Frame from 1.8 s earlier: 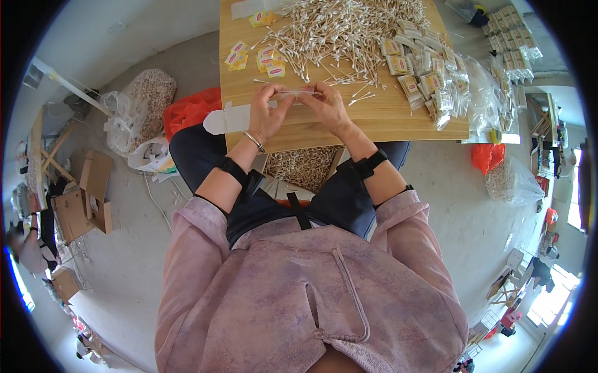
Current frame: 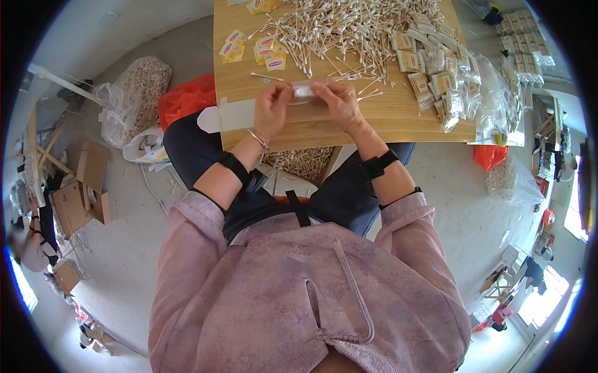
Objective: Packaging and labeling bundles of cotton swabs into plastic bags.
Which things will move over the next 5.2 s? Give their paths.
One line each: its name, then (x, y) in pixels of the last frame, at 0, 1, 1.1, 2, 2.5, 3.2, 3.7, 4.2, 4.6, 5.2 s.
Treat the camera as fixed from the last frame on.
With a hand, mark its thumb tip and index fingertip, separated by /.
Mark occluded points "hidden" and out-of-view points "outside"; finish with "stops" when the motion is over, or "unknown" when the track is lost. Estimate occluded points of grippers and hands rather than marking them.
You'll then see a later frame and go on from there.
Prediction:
left hand: (284, 85)/(290, 87) (301, 94)/(298, 88) (300, 95)/(299, 88) (302, 101)/(301, 88) (298, 92)/(300, 93) (295, 86)/(296, 87) (299, 90)/(297, 84) (285, 103)/(295, 95) (287, 107)/(298, 96) (277, 77)/(281, 59)
right hand: (310, 87)/(302, 85) (302, 99)/(304, 87) (304, 99)/(304, 89) (305, 95)/(303, 91) (304, 94)/(302, 94) (304, 88)/(302, 89) (304, 90)/(305, 88) (315, 102)/(307, 92) (315, 103)/(303, 89) (311, 85)/(305, 80)

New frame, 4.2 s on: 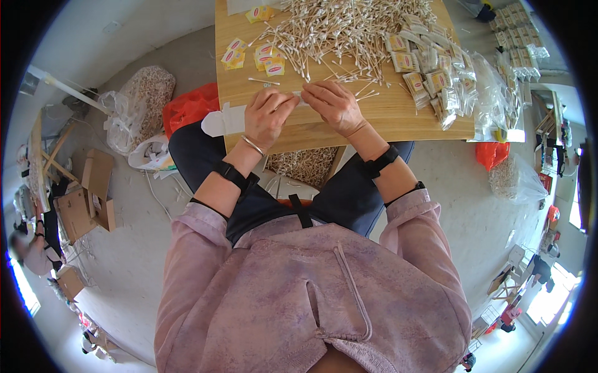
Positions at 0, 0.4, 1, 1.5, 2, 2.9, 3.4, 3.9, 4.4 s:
clear labeled bag of cotton swabs: (299, 98) (295, 95) (297, 100) (296, 130) (295, 138) (276, 77) (287, 87) (290, 80) (288, 92)
left hand: (285, 107)/(294, 99) (287, 111)/(297, 99) (276, 82)/(280, 64) (305, 150)/(315, 122) (310, 162)/(315, 139) (314, 90)/(266, 45) (304, 83)/(277, 50) (310, 97)/(266, 54) (305, 87)/(268, 50)
right hand: (314, 105)/(306, 96) (314, 106)/(302, 93) (309, 89)/(304, 85) (299, 101)/(291, 105) (292, 105)/(279, 113) (289, 78)/(279, 74) (295, 84)/(272, 76) (299, 79)/(285, 75) (294, 88)/(275, 84)

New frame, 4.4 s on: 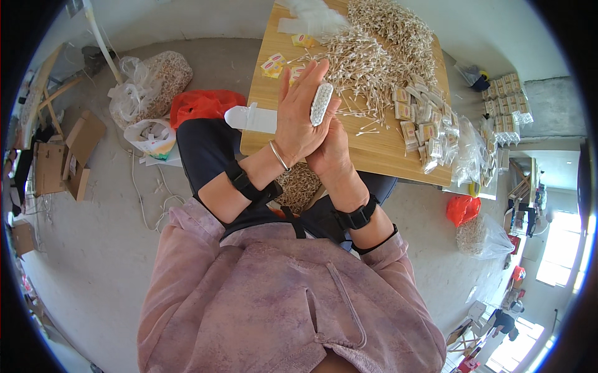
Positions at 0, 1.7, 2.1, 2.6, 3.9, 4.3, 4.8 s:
clear labeled bag of cotton swabs: (321, 104) (310, 108) (308, 121) (308, 133) (310, 131) stops
left hand: (341, 101)/(325, 64) (295, 89)/(303, 99) (311, 125)/(307, 110) (310, 140)/(309, 126) (306, 133)/(308, 128) (306, 122)/(307, 122) (297, 122)/(302, 125)
right hand: (323, 105)/(308, 97) (323, 99)/(324, 101) (313, 117)/(317, 112) (317, 139)/(317, 128) (314, 134)/(314, 126) (314, 124)/(311, 124) (314, 127)/(313, 129)

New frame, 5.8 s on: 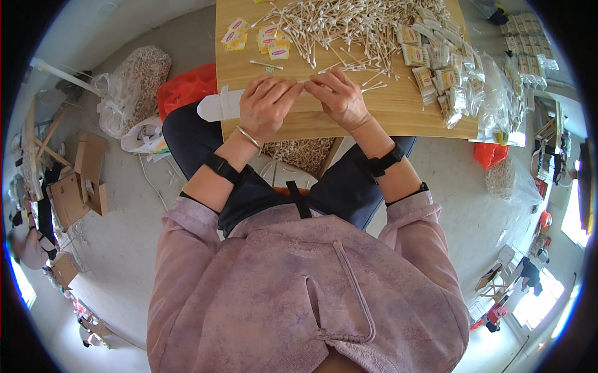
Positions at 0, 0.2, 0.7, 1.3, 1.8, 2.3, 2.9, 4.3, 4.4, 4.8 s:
clear labeled bag of cotton swabs: (303, 85) (301, 81) (299, 78) (294, 74) (299, 76) (301, 74) (299, 75) (295, 86) (299, 89) (303, 92)
left hand: (292, 96)/(298, 87) (290, 92)/(297, 83) (290, 88)/(297, 83) (297, 90)/(296, 78) (303, 99)/(303, 86) (305, 102)/(307, 86) (303, 107)/(304, 84) (296, 98)/(294, 81) (297, 101)/(297, 83) (305, 104)/(303, 87)
right hand: (321, 94)/(307, 87) (319, 91)/(307, 82) (314, 89)/(307, 80) (302, 95)/(306, 75) (309, 97)/(309, 82) (308, 103)/(308, 84) (307, 102)/(304, 84) (303, 106)/(303, 62) (303, 104)/(299, 78) (309, 102)/(307, 83)

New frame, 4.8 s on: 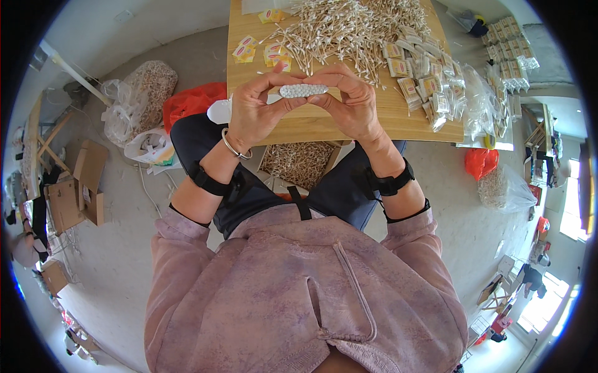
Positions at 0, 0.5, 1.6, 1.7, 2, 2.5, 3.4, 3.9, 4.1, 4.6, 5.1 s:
clear labeled bag of cotton swabs: (303, 90) (303, 92) (304, 72) (305, 72) (311, 80) (308, 91) (304, 92) (284, 77) (293, 77) (302, 89) (300, 98)
left hand: (304, 101)/(303, 86) (302, 103)/(297, 84) (324, 84)/(302, 50) (321, 82)/(302, 50) (318, 87)/(313, 58) (325, 91)/(314, 65) (331, 95)/(322, 70) (300, 69)/(295, 52) (286, 61)/(283, 47) (300, 102)/(292, 75) (302, 105)/(299, 92)
right hand: (307, 100)/(306, 82) (308, 101)/(308, 82) (315, 92)/(315, 70) (316, 91)/(316, 69) (324, 79)/(326, 54) (318, 88)/(320, 64) (315, 94)/(316, 79) (314, 91)/(308, 74) (317, 85)/(306, 79) (318, 80)/(319, 79) (305, 105)/(303, 90)

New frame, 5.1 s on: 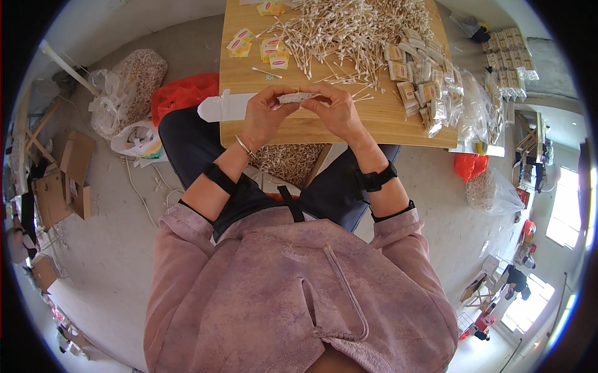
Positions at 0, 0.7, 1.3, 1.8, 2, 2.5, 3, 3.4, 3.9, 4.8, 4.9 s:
clear labeled bag of cotton swabs: (297, 98) (290, 105) (288, 106) (289, 107) (288, 112) (293, 110) (295, 109) (295, 105) (294, 105) (295, 96) (295, 95)
left hand: (298, 105)/(295, 91) (291, 107)/(286, 95) (292, 113)/(288, 100) (295, 112)/(289, 100) (293, 119)/(289, 111) (294, 113)/(291, 111) (286, 108)/(287, 106) (289, 103)/(291, 101) (278, 110)/(289, 103) (284, 113)/(293, 102) (283, 117)/(293, 107)
right hand: (302, 105)/(300, 89) (299, 111)/(298, 98) (298, 110)/(296, 99) (296, 111)/(297, 104) (298, 115)/(295, 109) (298, 113)/(297, 110) (302, 106)/(297, 107) (300, 105)/(298, 105) (312, 115)/(302, 102) (310, 115)/(300, 100) (309, 119)/(299, 106)

